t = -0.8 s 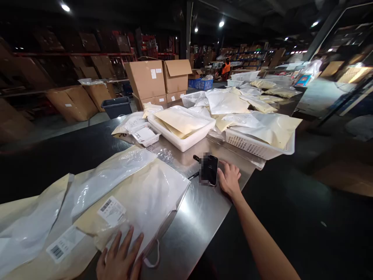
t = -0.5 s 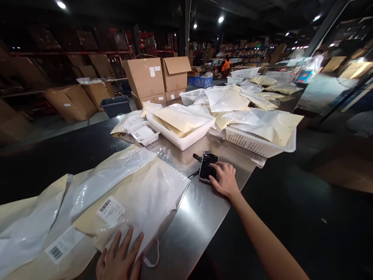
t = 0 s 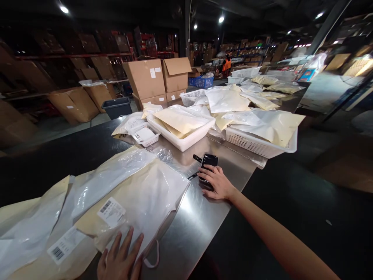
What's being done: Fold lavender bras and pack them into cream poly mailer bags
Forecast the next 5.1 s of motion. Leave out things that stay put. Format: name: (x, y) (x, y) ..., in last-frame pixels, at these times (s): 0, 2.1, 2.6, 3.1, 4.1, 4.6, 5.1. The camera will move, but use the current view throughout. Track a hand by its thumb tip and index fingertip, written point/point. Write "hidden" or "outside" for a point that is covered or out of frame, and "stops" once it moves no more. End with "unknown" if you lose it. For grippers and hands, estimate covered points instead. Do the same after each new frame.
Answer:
lavender bra: hidden hidden hidden (118, 254) (108, 276) outside outside
cream poly mailer bag: (139, 205) (132, 208) (119, 221) stops
left hand: (131, 251)/(141, 235) (87, 218)/(104, 201) (95, 238)/(112, 216) outside outside outside outside

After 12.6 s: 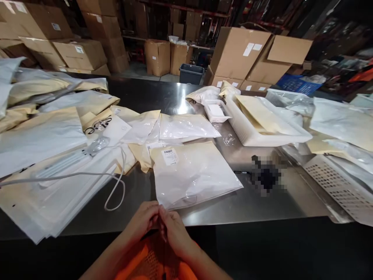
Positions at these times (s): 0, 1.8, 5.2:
cream poly mailer bag: (192, 174) (184, 184) (204, 190)
left hand: (163, 206)/(153, 221) (157, 201)/(152, 198) (174, 220)/(179, 220)
right hand: (162, 205)/(160, 229) (229, 194)/(237, 182) (253, 218)/(253, 223)

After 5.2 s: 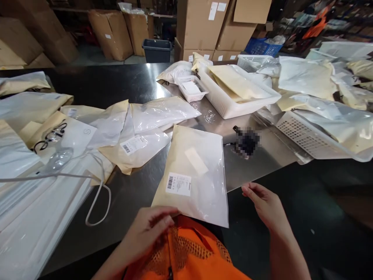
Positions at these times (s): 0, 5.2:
cream poly mailer bag: (162, 114) (209, 168)
left hand: (169, 215)/(176, 211) (196, 170)/(189, 181)
right hand: (243, 185)/(243, 189) (231, 170)/(236, 162)

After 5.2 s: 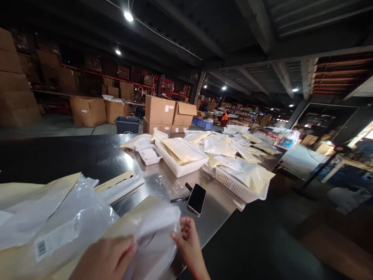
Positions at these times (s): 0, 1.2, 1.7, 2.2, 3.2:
cream poly mailer bag: (143, 233) (131, 236) (128, 235) (127, 238) (126, 246)
lavender bra with paper tag: hidden hidden (125, 274) (123, 262) (121, 277)
left hand: (133, 241)/(125, 261) (131, 243)/(132, 253) (113, 233)/(99, 256) (113, 229)/(97, 251) (123, 245)/(104, 265)

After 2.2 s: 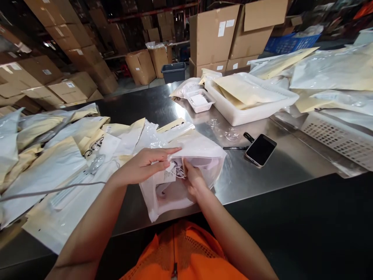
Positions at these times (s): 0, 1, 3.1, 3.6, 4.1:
cream poly mailer bag: (184, 170) (184, 174) (181, 182) hidden hidden
lavender bra with paper tag: (184, 183) (183, 190) hidden hidden hidden
left hand: (170, 161)/(161, 172) (180, 173)/(168, 182) (169, 231)/(170, 255) unknown
right hand: (182, 157)/(180, 159) (202, 170)/(202, 160) (223, 154)/(223, 159) unknown

